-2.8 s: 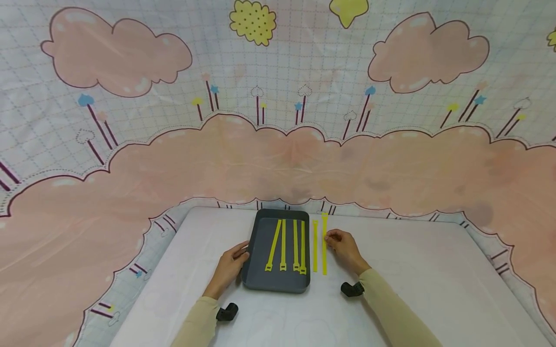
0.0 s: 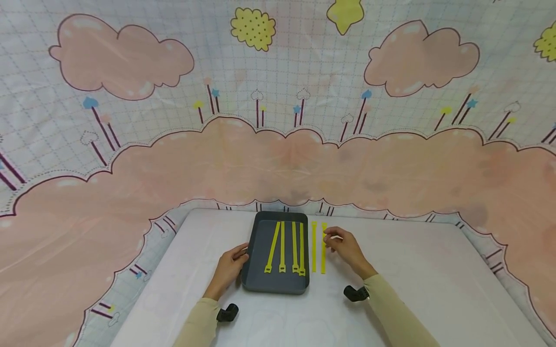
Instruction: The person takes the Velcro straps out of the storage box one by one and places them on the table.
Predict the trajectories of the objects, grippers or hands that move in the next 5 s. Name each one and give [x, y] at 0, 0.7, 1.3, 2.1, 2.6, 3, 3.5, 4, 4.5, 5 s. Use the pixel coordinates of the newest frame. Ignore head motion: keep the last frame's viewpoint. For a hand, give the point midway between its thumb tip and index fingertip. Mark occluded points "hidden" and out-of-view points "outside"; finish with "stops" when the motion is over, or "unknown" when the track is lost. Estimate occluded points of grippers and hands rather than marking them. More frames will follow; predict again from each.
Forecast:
right hand: [319, 236] [306, 232] [291, 233] [273, 235] [265, 240] [261, 242] stops

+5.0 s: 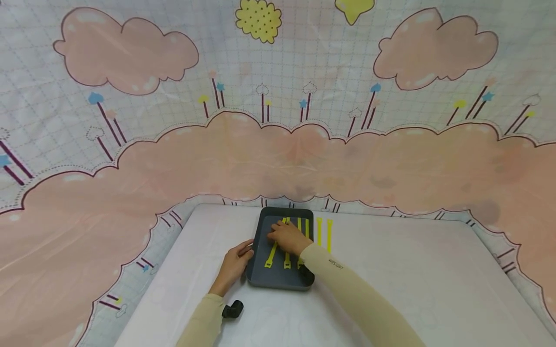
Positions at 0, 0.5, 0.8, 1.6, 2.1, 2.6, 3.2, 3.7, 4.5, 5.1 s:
yellow Velcro strap: [275, 245] [272, 243] [272, 243] [273, 243] [271, 242] [271, 239] [275, 233] [286, 232] [294, 235] [312, 235]
right hand: [267, 241] [263, 241] [262, 240] [260, 241] [260, 239] [264, 237] [266, 233] [272, 226] [286, 224] [305, 226]

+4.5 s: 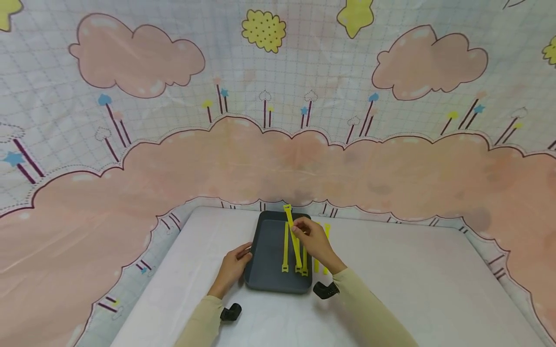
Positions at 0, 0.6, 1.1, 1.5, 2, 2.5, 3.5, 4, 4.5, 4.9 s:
yellow Velcro strap: [294, 237] [313, 238] [330, 238] [338, 241] [347, 242] [345, 244] [341, 244] [340, 242] [341, 245] [342, 248]
right hand: [285, 227] [304, 229] [321, 231] [329, 234] [339, 235] stops

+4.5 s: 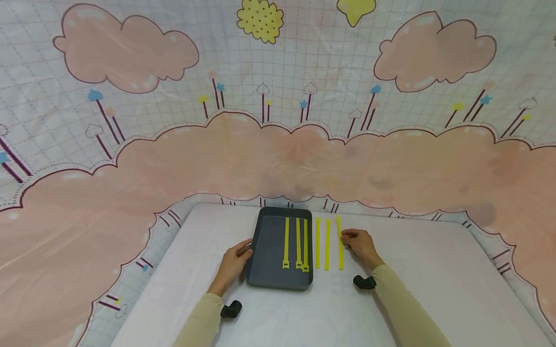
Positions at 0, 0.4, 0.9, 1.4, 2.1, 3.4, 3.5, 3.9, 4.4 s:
right hand: [336, 235] [337, 234] [337, 234] [333, 233] [322, 231] [295, 239] [294, 240] [287, 245] [281, 248]

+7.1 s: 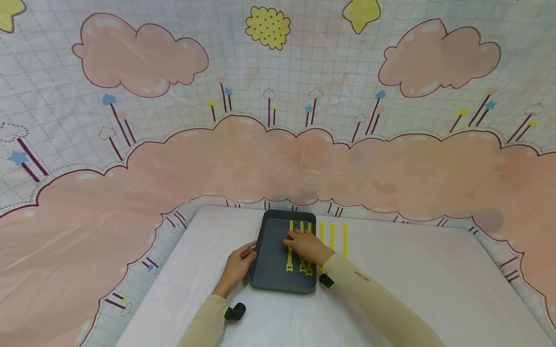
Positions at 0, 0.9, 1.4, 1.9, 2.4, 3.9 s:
yellow Velcro strap: [290, 246] [292, 243] [285, 241] [285, 242] [288, 240] [319, 239]
right hand: [282, 246] [279, 245] [277, 241] [275, 243] [278, 240] [312, 237]

